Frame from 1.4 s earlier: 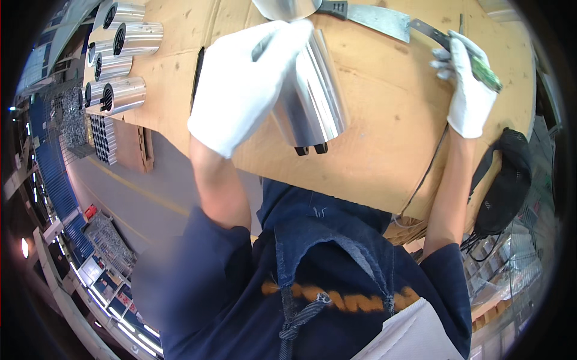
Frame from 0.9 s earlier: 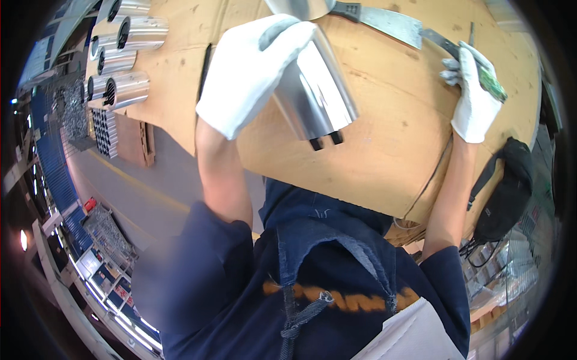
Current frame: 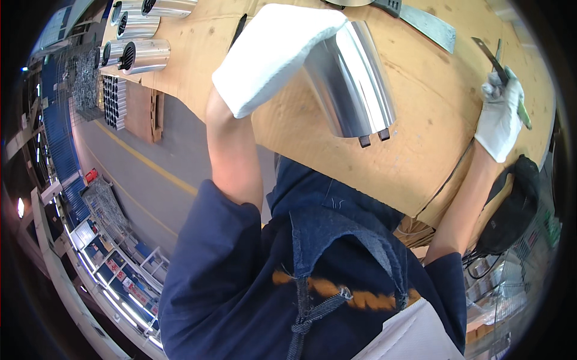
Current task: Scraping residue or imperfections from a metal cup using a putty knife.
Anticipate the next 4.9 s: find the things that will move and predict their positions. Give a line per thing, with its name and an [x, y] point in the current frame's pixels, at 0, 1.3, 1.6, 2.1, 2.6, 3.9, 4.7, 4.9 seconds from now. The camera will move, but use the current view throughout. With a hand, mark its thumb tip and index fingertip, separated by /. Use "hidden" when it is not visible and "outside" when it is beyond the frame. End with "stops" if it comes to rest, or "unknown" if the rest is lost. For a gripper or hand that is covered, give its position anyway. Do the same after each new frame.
shiny metal cup: [349, 81] [365, 89] [361, 88] [355, 87] stops
narrow green-handled scraper knife: [505, 78] [427, 78] [427, 81] [433, 65] [419, 60] [425, 63] [420, 66] [419, 66]
left hand: [316, 29]/[331, 24] [336, 53]/[349, 33] [327, 39]/[353, 33] outside/[338, 29] outside/[347, 38] outside/[345, 36] outside/[339, 36] outside/[344, 39]
right hand: [512, 83]/[502, 67] [450, 68]/[425, 59] [446, 69]/[422, 62] [460, 59]/[432, 46] [443, 52]/[416, 42] [449, 74]/[428, 48] [440, 76]/[425, 51] [438, 76]/[424, 51]

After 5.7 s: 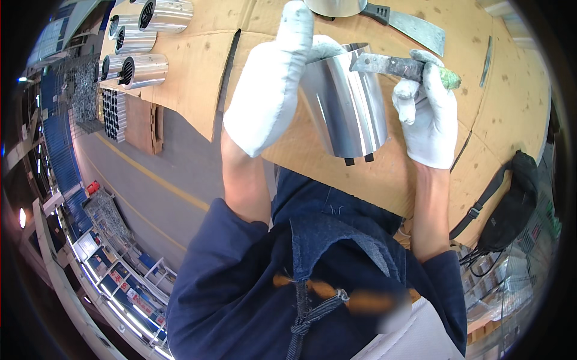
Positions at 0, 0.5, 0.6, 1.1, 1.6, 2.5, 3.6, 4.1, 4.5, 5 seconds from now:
shiny metal cup: [344, 103] [344, 104] [346, 104] [345, 104] [335, 101] [332, 107] [319, 108] [312, 114] stops
narrow green-handled scraper knife: [407, 68] [405, 70] [407, 70] [405, 71] [495, 83] [486, 77] [481, 74] [482, 73] [468, 71] [406, 66]
left hand: [275, 13]/[335, 50] [280, 13]/[336, 52] [282, 13]/[336, 52] [275, 11]/[332, 49] [263, 31]/[318, 58] [277, 64]/[304, 75] [260, 73]/[289, 74] [270, 79]/[288, 86] [272, 66]/[287, 68] [290, 63]/[300, 70]
right hand: [435, 72]/[410, 53] [432, 72]/[408, 52] [433, 74]/[410, 54] [433, 72]/[410, 54] [506, 90]/[495, 71] [487, 77]/[481, 64] [485, 77]/[478, 63] [485, 77]/[479, 64] [486, 86]/[470, 61] [437, 64]/[407, 45]

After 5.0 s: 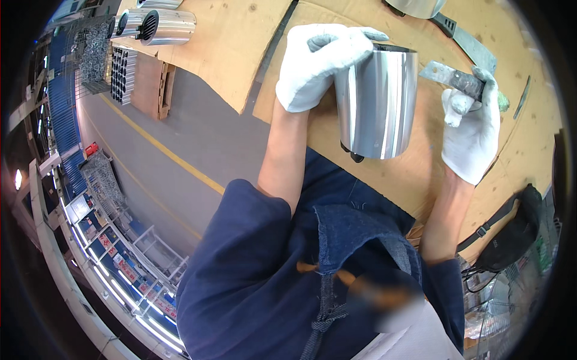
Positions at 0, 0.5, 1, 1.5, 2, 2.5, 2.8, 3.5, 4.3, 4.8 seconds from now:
shiny metal cup: [376, 103] [376, 109] [386, 106] [413, 88] [439, 104] [434, 100] [431, 92] [442, 100] stops
narrow green-handled scraper knife: [467, 84] [488, 102] [523, 137] [520, 129] [521, 129] [521, 129] [503, 143] [503, 139] [479, 119] [497, 112]
left hand: [362, 46]/[367, 56] [356, 75]/[342, 84] [375, 65]/[373, 70] [392, 15]/[400, 34] [445, 99]/[450, 44] [434, 84]/[436, 47] [435, 78]/[430, 41] [449, 54]/[440, 44] [456, 68]/[447, 53] [445, 67]/[439, 44]
right hand: [494, 92]/[472, 65] [512, 113]/[495, 86] [536, 148]/[529, 126] [532, 139]/[525, 120] [532, 140]/[525, 120] [532, 144]/[525, 121] [520, 155]/[513, 131] [519, 151]/[511, 128] [500, 127]/[486, 105] [511, 132]/[502, 106]

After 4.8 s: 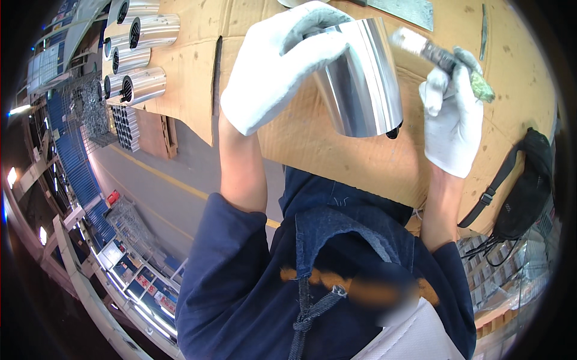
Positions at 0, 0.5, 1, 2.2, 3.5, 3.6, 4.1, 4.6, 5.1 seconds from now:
shiny metal cup: [357, 79] [360, 82] [360, 82] [361, 82] [356, 81] [356, 81] [354, 82] [347, 80] [337, 81]
narrow green-handled scraper knife: [444, 60] [432, 66] [426, 65] [430, 63] [457, 71] [446, 75] [417, 86] [427, 84] [454, 82]
left hand: [340, 44]/[335, 23] [342, 48]/[338, 29] [341, 47]/[336, 27] [343, 48]/[341, 28] [321, 44]/[326, 30] [322, 43]/[325, 29] [314, 46]/[322, 30] [317, 44]/[322, 29] [319, 42]/[319, 23]
right hand: [468, 76]/[449, 51] [456, 54]/[433, 43] [448, 51]/[424, 44] [452, 51]/[428, 43] [482, 87]/[459, 62] [473, 90]/[449, 65] [442, 90]/[418, 72] [450, 88]/[428, 70] [472, 92]/[456, 66]

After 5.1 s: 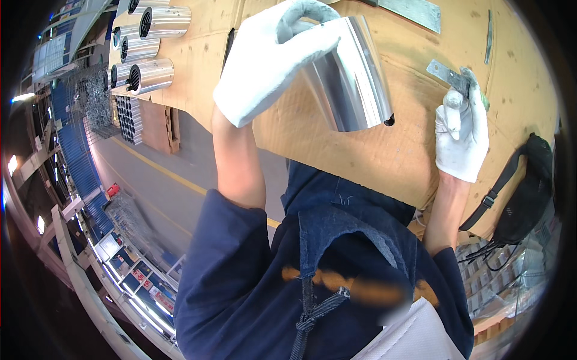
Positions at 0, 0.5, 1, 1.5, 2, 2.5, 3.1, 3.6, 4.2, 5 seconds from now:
shiny metal cup: [348, 76] [353, 76] [359, 76] [360, 76] [360, 76] [361, 78] [360, 78] [360, 77] [358, 75] [362, 71]
narrow green-handled scraper knife: [460, 84] [455, 83] [427, 73] [429, 72] [426, 77] [441, 77] [427, 75] [503, 58] [486, 51] [502, 70]
left hand: [333, 36]/[333, 20] [340, 48]/[342, 18] [355, 51]/[353, 26] [356, 51]/[354, 25] [357, 53]/[351, 26] [355, 50]/[349, 21] [359, 54]/[353, 23] [357, 52]/[355, 24] [355, 51]/[353, 24] [366, 38]/[352, 17]
right hand: [477, 94]/[462, 69] [476, 93]/[458, 68] [453, 81]/[433, 57] [454, 79]/[435, 58] [450, 84]/[434, 61] [462, 86]/[448, 61] [447, 63]/[427, 56] [512, 59]/[500, 42] [481, 50]/[480, 39] [509, 77]/[501, 61]

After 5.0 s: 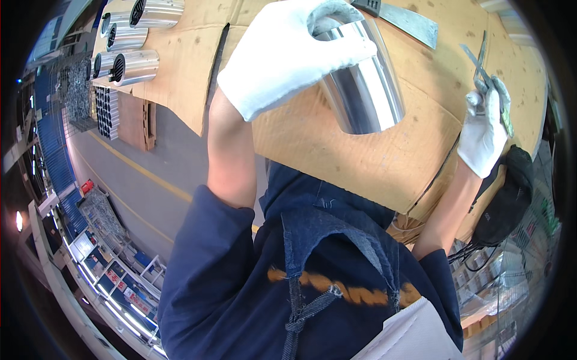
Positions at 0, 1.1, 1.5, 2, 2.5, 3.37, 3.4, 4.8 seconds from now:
shiny metal cup: [361, 79] [387, 94] [387, 88] [378, 83] [392, 88] [386, 87] stops
narrow green-handled scraper knife: [490, 87] [479, 109] [477, 108] [478, 108] [479, 119] [453, 118] [454, 118] [441, 122]
left hand: [370, 47]/[357, 25] [403, 84]/[394, 53] [410, 69]/[395, 41] [382, 58]/[379, 30] [412, 64]/[396, 37] [396, 64]/[380, 37] [395, 67]/[382, 37] [391, 64]/[379, 36]
right hand: [497, 94]/[491, 79] [490, 109]/[479, 97] [491, 109]/[476, 99] [491, 109]/[478, 97] [492, 120]/[482, 104] [472, 131]/[462, 105] [473, 132]/[463, 105] [460, 129]/[448, 107]

